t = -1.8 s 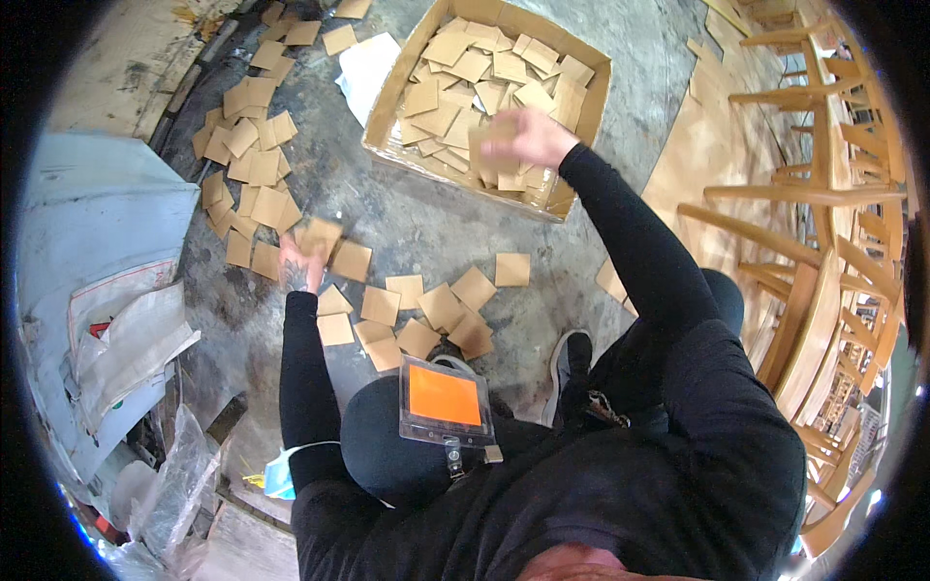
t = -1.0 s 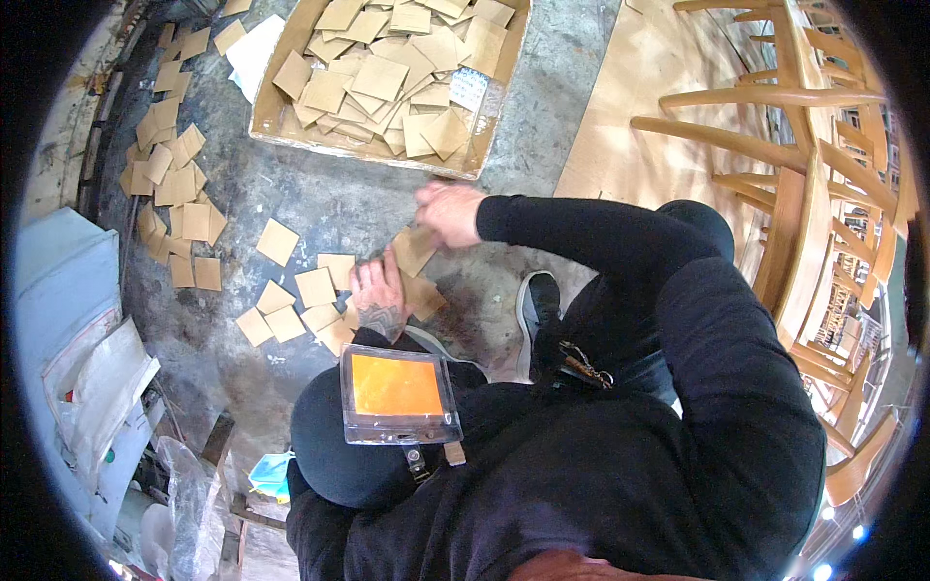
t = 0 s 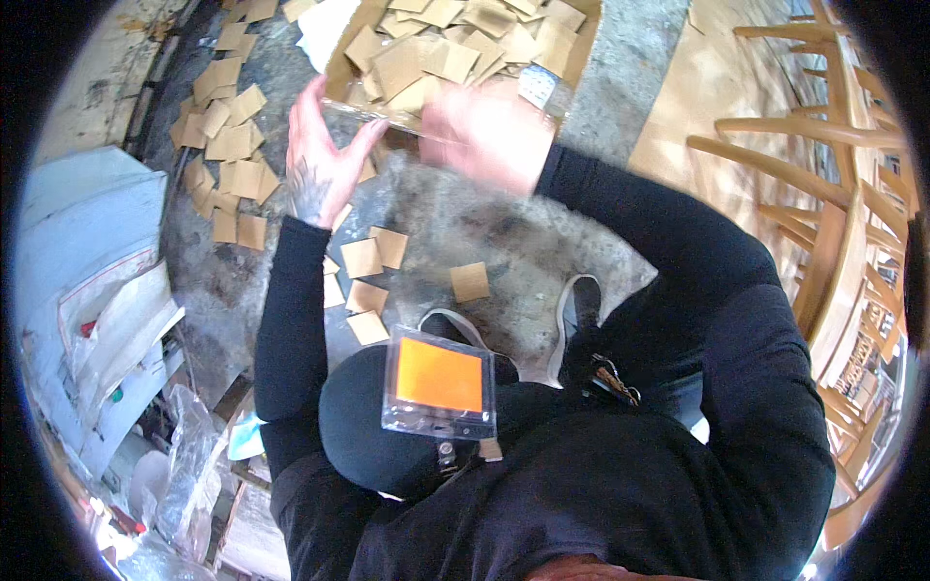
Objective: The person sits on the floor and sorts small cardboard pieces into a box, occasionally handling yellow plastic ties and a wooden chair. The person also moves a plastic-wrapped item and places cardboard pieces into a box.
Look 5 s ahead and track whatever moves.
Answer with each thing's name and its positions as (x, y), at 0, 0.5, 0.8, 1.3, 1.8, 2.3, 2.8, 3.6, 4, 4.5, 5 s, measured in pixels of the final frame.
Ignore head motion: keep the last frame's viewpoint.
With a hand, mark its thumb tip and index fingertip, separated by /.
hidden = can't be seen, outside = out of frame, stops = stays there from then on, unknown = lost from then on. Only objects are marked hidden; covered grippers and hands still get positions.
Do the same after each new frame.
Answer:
open cardboard box: (458, 55) (458, 55) (458, 55) (458, 55) (458, 55) (458, 55) (458, 55) (458, 55) (458, 55) (487, 27) outside
small cardboard square: (469, 282) (437, 273) hidden hidden hidden hidden hidden hidden hidden hidden hidden
small cardboard square: (340, 216) (340, 216) (340, 216) (340, 216) (340, 215) (340, 213) (307, 288) hidden hidden hidden hidden
small cardboard square: hidden (336, 156) (336, 156) (336, 156) (336, 156) (332, 159) (337, 268) hidden hidden hidden hidden
pair of cardboard squares: hidden (381, 157) (381, 157) (374, 153) (424, 77) hidden hidden hidden hidden hidden hidden
bunch of cardboard squares: (366, 299) (366, 299) (368, 313) (383, 318) (329, 216) hidden hidden hidden hidden hidden hidden
small stack of cardboard squares: (309, 283) (309, 283) (309, 283) (309, 283) (309, 283) (309, 283) (325, 286) (335, 261) (411, 62) hidden hidden
left hand: (377, 134)/(335, 100) (380, 271)/(356, 254) (373, 326)/(352, 297) (378, 328)/(366, 312) (349, 227)/(312, 203) (343, 215)/(322, 194) (321, 292)/(293, 285) (302, 273)/(315, 256) (348, 207)/(318, 193) (338, 215)/(307, 176) (332, 210)/(313, 179)
right hand: (447, 153)/(446, 126) (445, 277)/(439, 266) (395, 271)/(376, 246) (378, 185)/(378, 156) (398, 109)/(427, 34) (341, 160)/(336, 129) (337, 259)/(330, 242) (340, 261)/(335, 237) (471, 29)/outside (622, 65)/(627, 73) outside

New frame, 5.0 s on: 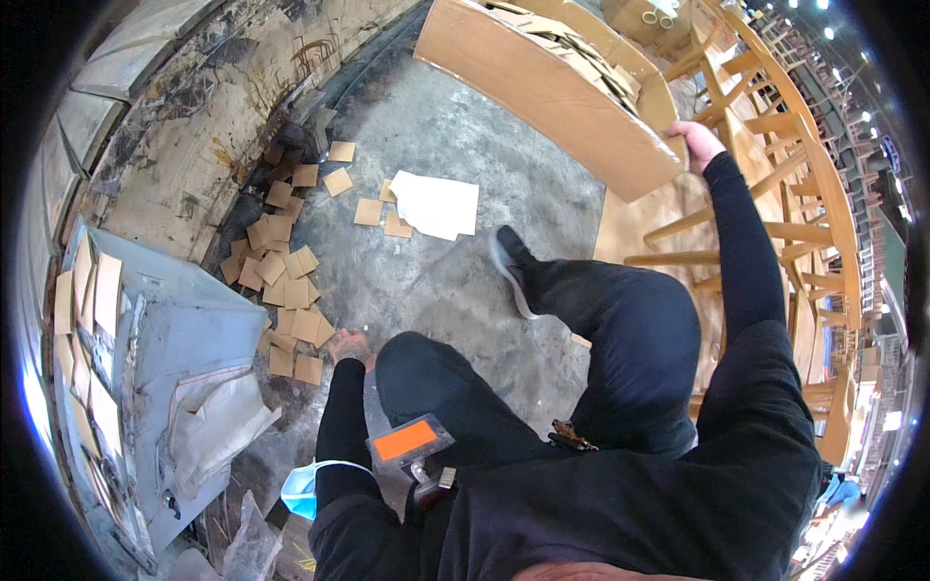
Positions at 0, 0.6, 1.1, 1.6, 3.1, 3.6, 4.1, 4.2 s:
open cardboard box: (552, 87) (479, 109) stops
white paper sheet: (434, 205) (434, 205) (410, 215) (453, 111) stops
small cardboard square: (368, 212) (368, 212) (368, 212) (393, 215) hidden hidden hidden hidden
dirty cardboard scrap: hidden (319, 119) (319, 119) (319, 119) (319, 119) (319, 128) (451, 72) (461, 86)
left hand: (373, 356)/(352, 330) (374, 293)/(351, 271) (411, 247)/(376, 227) (403, 243)/(383, 223) (368, 204)/(348, 190) (376, 214)/(353, 193) (359, 202)/(349, 190) (357, 200)/(345, 190)
right hand: (662, 129)/(654, 129) (497, 150)/(495, 155) (443, 210)/(428, 189) (476, 102)/(483, 79) (411, 111)/(404, 92) (338, 134)/(334, 137) (450, 78)/(446, 74) (465, 89)/(465, 90)

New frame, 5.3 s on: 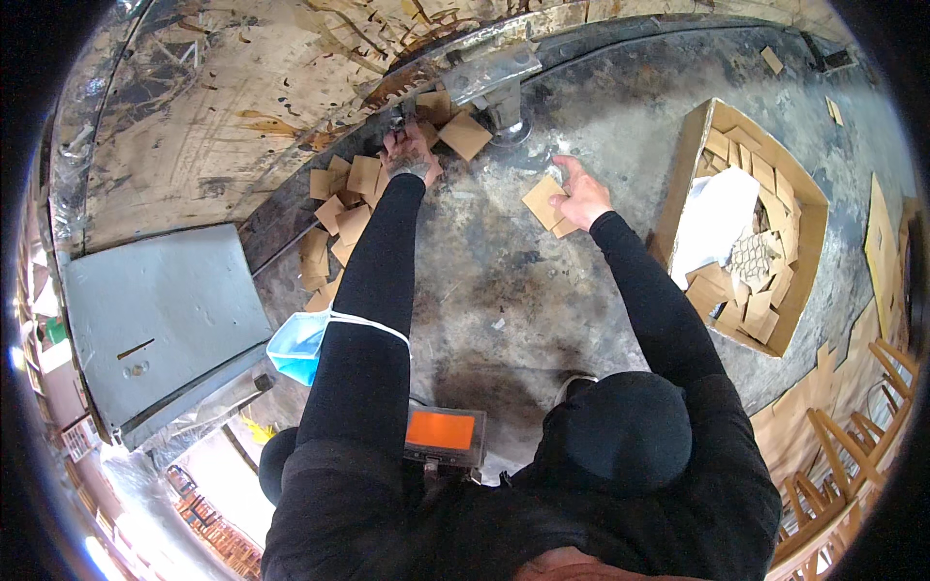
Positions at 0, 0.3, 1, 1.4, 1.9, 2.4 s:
small cardboard square: (546, 202) (547, 203) (548, 203) (546, 201) (515, 193) (494, 224)
bunch of cardboard squares: (434, 107) (434, 107) (441, 105) (431, 109) (474, 252) (479, 254)
left hand: (432, 154)/(412, 128) (430, 136)/(402, 120) (465, 96)/(463, 92) (440, 122)/(435, 123) (450, 234)/(446, 214) (464, 244)/(461, 209)
right hand: (553, 199)/(560, 157) (553, 201)/(557, 161) (553, 201)/(556, 165) (555, 200)/(554, 164) (520, 191)/(526, 182) (498, 231)/(491, 214)

